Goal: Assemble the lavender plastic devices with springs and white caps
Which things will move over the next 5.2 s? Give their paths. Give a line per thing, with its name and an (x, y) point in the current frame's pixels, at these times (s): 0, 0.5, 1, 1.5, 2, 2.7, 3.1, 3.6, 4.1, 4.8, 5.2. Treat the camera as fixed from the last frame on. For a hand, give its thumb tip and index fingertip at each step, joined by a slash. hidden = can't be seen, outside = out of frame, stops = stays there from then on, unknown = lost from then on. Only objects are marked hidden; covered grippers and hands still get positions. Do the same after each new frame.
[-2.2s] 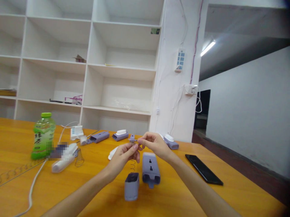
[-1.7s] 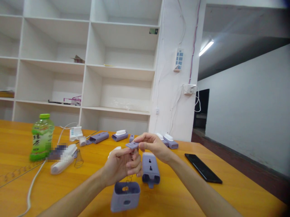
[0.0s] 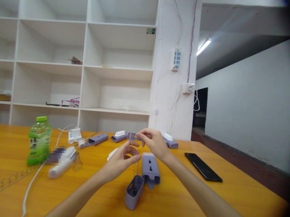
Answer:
lavender end cap with oval hole: (135, 192) (135, 192) (135, 192) (157, 205) (175, 195) (171, 199) (166, 198) (165, 198) (166, 200) stops
small flat lavender plate: (133, 136) (134, 141) (126, 135) (133, 144) (127, 197) (127, 197) (128, 201) stops
metal coil spring: (136, 166) (140, 164) (136, 165) (143, 164) (138, 199) (133, 202) (133, 209) (133, 207) (134, 209) (135, 211) (136, 208)
left hand: (141, 155)/(140, 148) (133, 141)/(134, 141) (127, 135)/(126, 134) (135, 144)/(131, 147) (122, 210)/(132, 194) (120, 213)/(132, 190) (123, 215)/(136, 195) outside/(135, 195) outside/(137, 197) (123, 216)/(137, 199) outside/(138, 205)
right hand: (138, 135)/(137, 138) (137, 141)/(137, 142) (141, 151)/(137, 147) (137, 158)/(136, 157) (140, 211)/(137, 203) (134, 212)/(130, 200) outside/(131, 215) outside/(130, 216) (133, 216)/(130, 216) outside (134, 215)/(132, 214)

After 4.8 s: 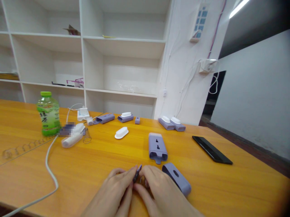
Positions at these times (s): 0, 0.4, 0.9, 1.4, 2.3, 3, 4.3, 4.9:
lavender end cap with oval hole: (177, 178) (178, 178) (179, 179) (177, 187) (171, 211) stops
small flat lavender plate: (137, 174) (137, 174) (136, 174) (133, 173) (132, 173) (133, 172) (128, 169) (129, 172)
metal coil spring: (143, 180) (143, 179) (140, 178) (138, 179) (142, 174) (146, 175) stops
left hand: (131, 185)/(145, 172) (132, 186)/(146, 177) (132, 181)/(139, 183) (130, 178)/(135, 185) (131, 178)/(135, 188) (129, 176)/(133, 184) (128, 171)/(128, 176) (128, 174)/(127, 182)
right hand: (141, 185)/(141, 187) (142, 184)/(140, 183) (142, 183)/(137, 183) (139, 185)/(140, 178) (133, 175)/(132, 178) (135, 171)/(132, 176) (138, 181)/(132, 180) (139, 181)/(137, 184)

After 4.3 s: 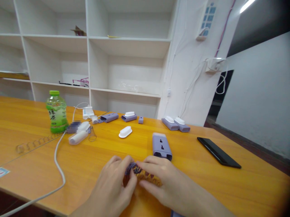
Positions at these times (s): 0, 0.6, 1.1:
left hand: (132, 170)/(133, 175) (133, 173)/(132, 181) (135, 172)/(135, 180)
right hand: (143, 181)/(137, 179) (144, 180)/(142, 183) (143, 184)/(139, 180)

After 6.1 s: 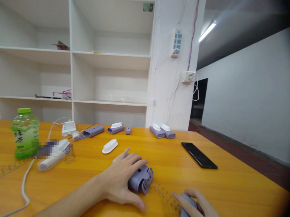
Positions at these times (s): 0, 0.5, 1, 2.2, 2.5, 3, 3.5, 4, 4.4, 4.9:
lavender device body with keyhole slots: (137, 175) (136, 176) (136, 182) (127, 178) (127, 178) (129, 178) (130, 179) (138, 184) (139, 184) (142, 186)
lavender end cap with oval hole: hidden hidden (167, 197) (162, 191) (160, 191) (161, 191) stops
left hand: (145, 204)/(150, 164) (147, 210)/(152, 169) (142, 209)/(146, 177) (149, 199)/(152, 178) (150, 195)/(153, 182) (152, 195)/(154, 183) (155, 203)/(157, 185) (135, 213)/(144, 166) (135, 212)/(142, 169) (136, 212)/(142, 169)

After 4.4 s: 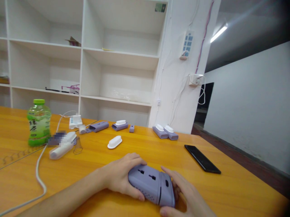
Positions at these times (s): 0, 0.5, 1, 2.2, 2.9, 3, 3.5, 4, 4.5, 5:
lavender device body with keyhole slots: (145, 180) (147, 182) (144, 168) (142, 164) (144, 168) stops
lavender end cap with oval hole: (167, 190) (166, 191) (157, 179) (161, 167) stops
white oval cap: (115, 142) (115, 142) (115, 142) (136, 142) (146, 156) (146, 156) (145, 156) (145, 156) stops
left hand: (141, 206)/(147, 166) (141, 206)/(147, 166) (138, 154)/(141, 143) (136, 149)/(135, 140) (145, 163)/(146, 151) (145, 164)/(146, 151) (145, 163)/(146, 152) (144, 164)/(146, 153) (142, 161)/(143, 150) (144, 162)/(145, 151)
right hand: (165, 208)/(162, 171) (163, 210)/(159, 171) (153, 187)/(154, 160) (159, 180)/(151, 154) (158, 181)/(151, 155) (158, 182)/(152, 154) (159, 185)/(154, 155) (156, 184)/(152, 154) stops

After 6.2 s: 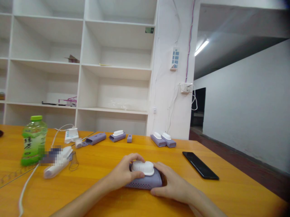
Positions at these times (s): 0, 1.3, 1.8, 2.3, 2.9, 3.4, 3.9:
lavender device body with keyhole slots: (143, 181) (143, 182) (144, 181) (144, 181) (147, 171) (143, 169) (148, 142)
lavender end cap with oval hole: (158, 179) (160, 182) (161, 178) (160, 179) (159, 179) (146, 179) hidden
white oval cap: (143, 168) (145, 170) (145, 169) (144, 169) (147, 163) (143, 158) (149, 137)
left hand: (144, 176)/(144, 162) (143, 188)/(141, 166) (143, 188)/(142, 165) (144, 188)/(143, 164) (136, 175)/(138, 155) (131, 165)/(136, 154) (133, 165)/(137, 165)
right hand: (155, 195)/(149, 166) (149, 175)/(150, 163) (149, 174)/(149, 167) (148, 175)/(148, 167) (154, 184)/(151, 162) (143, 188)/(140, 165) (147, 148)/(148, 140)

